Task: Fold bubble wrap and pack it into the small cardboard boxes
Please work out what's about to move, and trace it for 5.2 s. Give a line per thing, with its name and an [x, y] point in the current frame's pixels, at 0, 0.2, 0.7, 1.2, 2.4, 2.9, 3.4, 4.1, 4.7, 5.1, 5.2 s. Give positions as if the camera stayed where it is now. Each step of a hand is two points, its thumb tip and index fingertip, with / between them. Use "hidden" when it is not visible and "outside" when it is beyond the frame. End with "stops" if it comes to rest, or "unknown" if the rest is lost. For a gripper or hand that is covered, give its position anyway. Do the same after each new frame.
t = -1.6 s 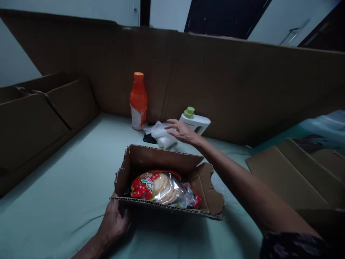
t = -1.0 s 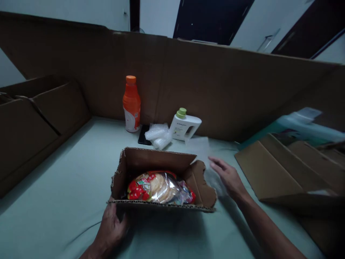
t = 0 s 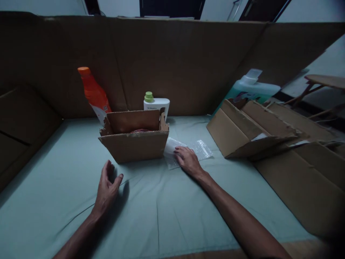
bubble wrap sheet: [172, 149] [178, 151] [197, 231] [157, 195] [142, 196] [144, 206] [134, 202] [173, 214] [181, 211] [182, 196] [182, 196]
bubble wrap sheet: [198, 151] [198, 151] [198, 151] [188, 154] [203, 220] [144, 202] [136, 197] [173, 209] [183, 207] [184, 193] [183, 191]
left hand: [121, 172]/[111, 160] [129, 188]/[126, 174] [176, 226]/[174, 223] [136, 178]/[138, 172] [158, 226]/[164, 220] [116, 206]/[121, 194] [109, 200]/[114, 189] [154, 225]/[157, 196] [156, 228]/[174, 218] [171, 210]/[174, 207] [171, 203]/[173, 198]
right hand: [177, 156]/[173, 153] [188, 150]/[185, 149] [225, 224]/[219, 226] [202, 161]/[203, 157] [225, 201]/[226, 198] [166, 193]/[166, 189] [162, 187]/[161, 180] [183, 169]/[179, 161] [197, 246]/[182, 235] [201, 218]/[194, 209] [210, 222]/[204, 212]

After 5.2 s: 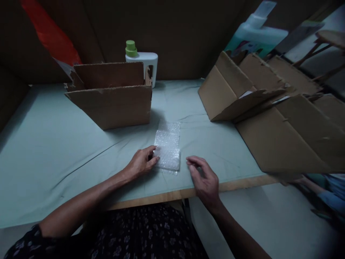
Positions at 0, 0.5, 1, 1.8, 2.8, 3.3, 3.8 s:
small cardboard box with snack packets: [113, 97] [113, 97] [113, 97] [113, 97] [113, 97] [113, 97] [121, 95]
bubble wrap sheet: [167, 150] [167, 146] [165, 148] [165, 144] [161, 155] [144, 164] hidden
bubble wrap sheet: [168, 146] [168, 143] [166, 145] [166, 141] [161, 155] [144, 164] hidden
left hand: [157, 157]/[160, 155] [155, 168]/[163, 153] [148, 172]/[164, 159] [159, 157]/[160, 145] [162, 162]/[166, 155] [148, 169]/[144, 136] [93, 115]/[96, 109]
right hand: [189, 167]/[185, 161] [170, 168]/[164, 165] [171, 169]/[164, 166] [173, 157]/[167, 152] [167, 162]/[165, 157] [157, 164]/[149, 162] unknown

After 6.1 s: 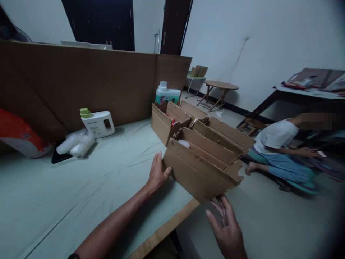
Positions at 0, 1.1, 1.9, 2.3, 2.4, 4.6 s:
small cardboard box with snack packets: [202, 167] [175, 153] stops
small cardboard box with white package: outside outside outside outside outside [81, 162]
bubble wrap sheet: [82, 147] [82, 147] [88, 148] [94, 149] [92, 148] hidden
bubble wrap sheet: hidden [70, 147] [83, 149] [90, 149] [89, 149] hidden
left hand: [170, 171]/[162, 154] [128, 234]/[137, 221] [70, 200]/[76, 189] [53, 201]/[59, 189] outside [67, 195]/[63, 194]

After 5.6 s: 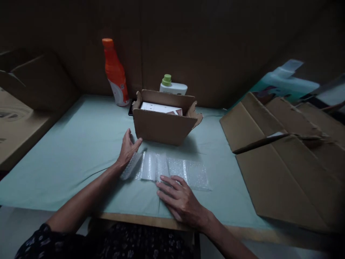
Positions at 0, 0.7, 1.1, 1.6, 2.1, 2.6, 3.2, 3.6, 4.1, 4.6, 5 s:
bubble wrap sheet: [155, 167] [169, 169] [134, 198] [157, 168] [143, 167] [159, 182] [176, 195] [180, 195] [164, 231] [151, 205] [153, 201]
bubble wrap sheet: [181, 171] [146, 167] [159, 161] [159, 161] [166, 169] [178, 171] [189, 170] [191, 168] [172, 187] [154, 173] [154, 172]
left hand: [141, 137]/[134, 128] [130, 160]/[130, 148] [157, 194]/[161, 176] [126, 165]/[126, 167] [121, 159]/[119, 148] [134, 185]/[130, 186] [171, 211]/[165, 200] [153, 180]/[154, 173] [169, 172]/[177, 161] [140, 185]/[145, 168] [142, 211]/[144, 189]
right hand: [166, 198]/[156, 195] [179, 170]/[175, 164] [164, 188]/[154, 193] [196, 173]/[193, 171] [185, 170]/[186, 164] [204, 157]/[200, 151] [179, 244]/[174, 208] [189, 222]/[177, 213] outside [160, 238]/[152, 233] [166, 217]/[166, 200]

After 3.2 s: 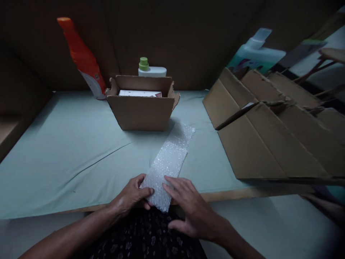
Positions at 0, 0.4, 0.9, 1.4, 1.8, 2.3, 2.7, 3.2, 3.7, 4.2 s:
bubble wrap sheet: [163, 175] [166, 174] [153, 208] [139, 189] [142, 185] [138, 175] [138, 163] [135, 158] [134, 159] [141, 171]
bubble wrap sheet: [174, 150] [174, 148] [158, 168] [140, 159] [141, 158] [138, 155] [138, 153] [136, 154] [135, 159] [141, 171]
left hand: [159, 189]/[155, 182] [139, 165]/[142, 159] [156, 156]/[163, 145] [126, 171]/[130, 155] [133, 195]/[134, 176] [133, 203]/[137, 183] [134, 177]/[134, 164] [131, 163]/[130, 153] [132, 170]/[135, 160] [143, 184]/[144, 174]
right hand: [169, 214]/[162, 186] [177, 195]/[164, 189] [168, 234]/[157, 234] [152, 213]/[144, 211] [156, 195]/[155, 181] [149, 194]/[140, 189] [148, 188]/[143, 179] [144, 174]/[143, 163] [142, 163]/[141, 157] [143, 177]/[142, 161]

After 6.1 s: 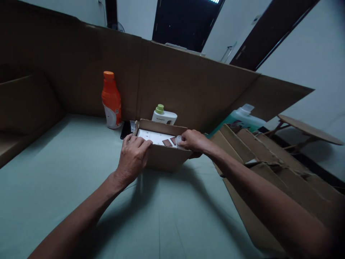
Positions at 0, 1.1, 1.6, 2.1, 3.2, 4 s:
small cardboard box with white package: [161, 147] [176, 171] [219, 158] [226, 152] [194, 142] [194, 142]
small open cardboard box: [27, 106] [27, 106] [27, 106] [27, 106] [27, 106] [42, 142]
bubble wrap sheet: [180, 141] [248, 161] [248, 161] [248, 161] hidden hidden
bubble wrap sheet: [180, 141] [248, 161] [248, 161] [248, 161] hidden hidden
left hand: [146, 147]/[151, 145] [147, 184]/[144, 172] [188, 155]/[186, 142] [196, 166]/[197, 153] [112, 176]/[117, 166] outside
right hand: [179, 143]/[181, 145] [196, 187]/[194, 174] [220, 185]/[227, 173] [210, 182]/[212, 171] [124, 198]/[115, 185] [122, 174]/[118, 170]

